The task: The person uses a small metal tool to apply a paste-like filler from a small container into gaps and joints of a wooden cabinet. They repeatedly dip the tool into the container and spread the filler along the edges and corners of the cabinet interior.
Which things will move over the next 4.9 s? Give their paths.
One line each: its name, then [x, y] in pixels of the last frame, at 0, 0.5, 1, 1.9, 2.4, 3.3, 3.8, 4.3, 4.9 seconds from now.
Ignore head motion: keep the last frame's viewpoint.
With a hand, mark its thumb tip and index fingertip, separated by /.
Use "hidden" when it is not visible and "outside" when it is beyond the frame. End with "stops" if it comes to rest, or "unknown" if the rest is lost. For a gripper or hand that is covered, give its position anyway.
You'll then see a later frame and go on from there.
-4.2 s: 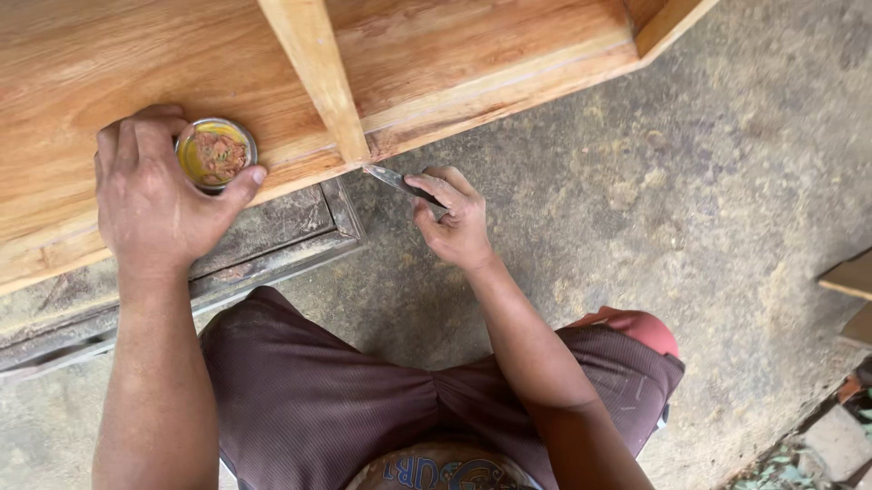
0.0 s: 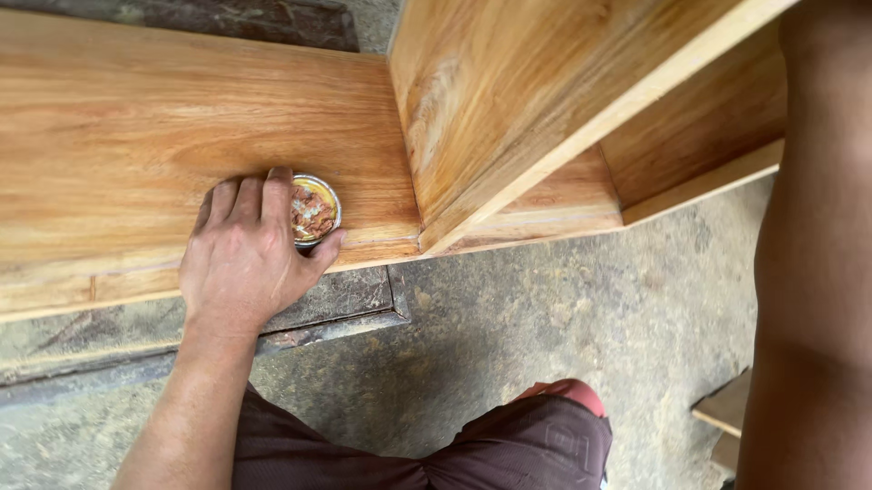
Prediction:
small round tin of wood filler: [308, 211] [312, 209] [313, 208] [353, 252] [367, 263] stops
small metal putty knife: hidden hidden hidden [506, 326] [444, 317] [427, 302] [415, 305] [418, 304] [451, 335]
left hand: [337, 233]/[278, 172] [341, 234]/[279, 173] [343, 232]/[284, 173] [380, 295]/[346, 214] [388, 304]/[364, 226] stops

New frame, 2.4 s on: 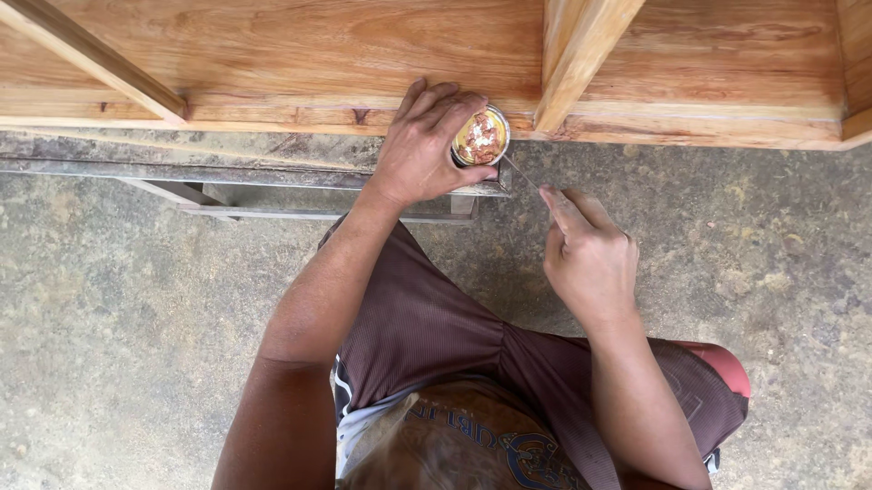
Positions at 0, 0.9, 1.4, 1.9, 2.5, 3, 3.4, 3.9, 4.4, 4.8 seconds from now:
small round tin of wood filler: [480, 137] [480, 140] [479, 137] [479, 139] [477, 137] [480, 131] [471, 118] [452, 128] [263, 99] [270, 92]
small metal putty knife: [534, 186] [521, 171] [507, 170] [510, 169] [551, 225] [574, 199] [552, 200] [500, 251] [438, 249] [429, 168]
left hand: [493, 180]/[481, 100] [492, 177]/[478, 100] [492, 178]/[478, 100] [493, 180]/[478, 101] [493, 179]/[479, 102] [499, 167]/[476, 95] [495, 137]/[456, 74] [451, 159]/[446, 99] [286, 131]/[253, 53] [291, 125]/[254, 60]
right hand: [564, 222]/[547, 191] [547, 204]/[528, 177] [537, 202]/[520, 178] [539, 202]/[521, 177] [572, 255]/[566, 234] [579, 226]/[577, 210] [552, 221]/[547, 209] [500, 274]/[499, 260] [436, 282]/[439, 263] [436, 202]/[438, 189]

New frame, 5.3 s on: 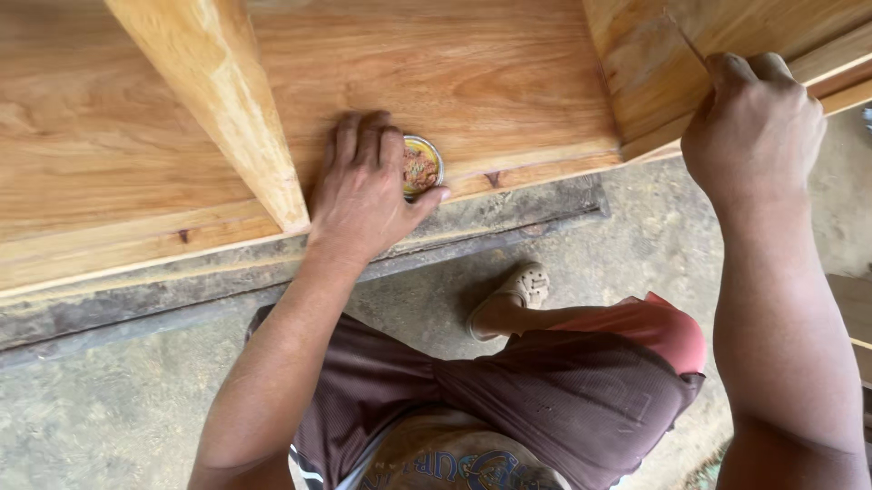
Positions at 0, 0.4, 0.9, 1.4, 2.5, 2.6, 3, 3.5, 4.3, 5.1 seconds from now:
small round tin of wood filler: [416, 167] [412, 163] [409, 162] [405, 162] [407, 167] [406, 162] [406, 163] [403, 165] [405, 151] [406, 150]
small metal putty knife: [696, 52] [561, 35] [535, 29] [411, 10] [408, 24] outside [408, 4] [416, 5] [421, 31] [434, 158]
left hand: [442, 195]/[384, 140] [443, 184]/[387, 125] [444, 183]/[375, 133] [439, 181]/[374, 132] [437, 186]/[382, 139] [439, 186]/[380, 145] [437, 185]/[381, 139] [438, 184]/[378, 139] [440, 190]/[379, 134] [433, 181]/[375, 121]
right hand: [724, 84]/[703, 61] [581, 48]/[568, 35] [567, 34]/[552, 20] [437, 26]/[429, 13] [436, 31]/[420, 16] [437, 27]/[423, 15] [433, 22]/[421, 9] [445, 28]/[433, 17] [458, 44]/[443, 28] [467, 170]/[457, 158]

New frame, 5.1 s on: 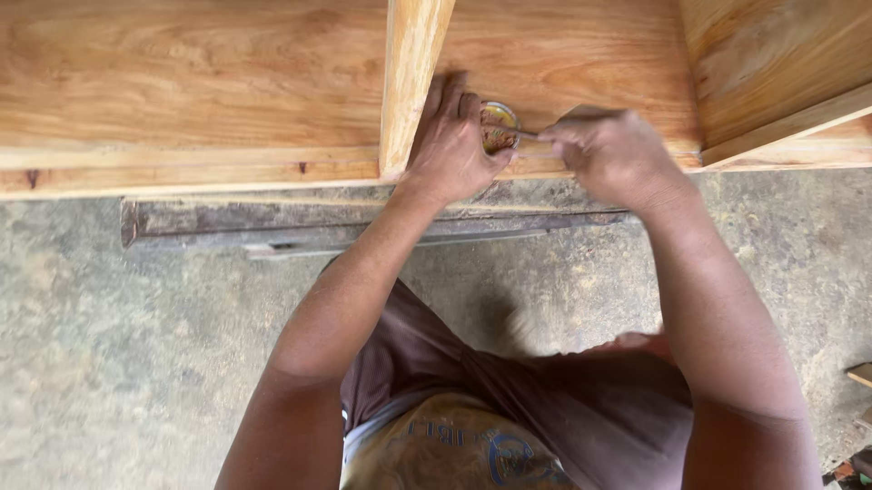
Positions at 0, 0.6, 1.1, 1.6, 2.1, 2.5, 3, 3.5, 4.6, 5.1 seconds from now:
small metal putty knife: [525, 133] [526, 112] [534, 114] [529, 113] [533, 120] [526, 116] [530, 16] outside outside outside
right hand: [553, 147]/[545, 136] [558, 127]/[546, 118] [564, 129]/[555, 126] [562, 123]/[553, 119] [570, 126]/[555, 117] [562, 120]/[547, 112] [554, 26]/[542, 15] [527, 15]/[515, 5] [522, 1]/outside [532, 12]/[516, 7]

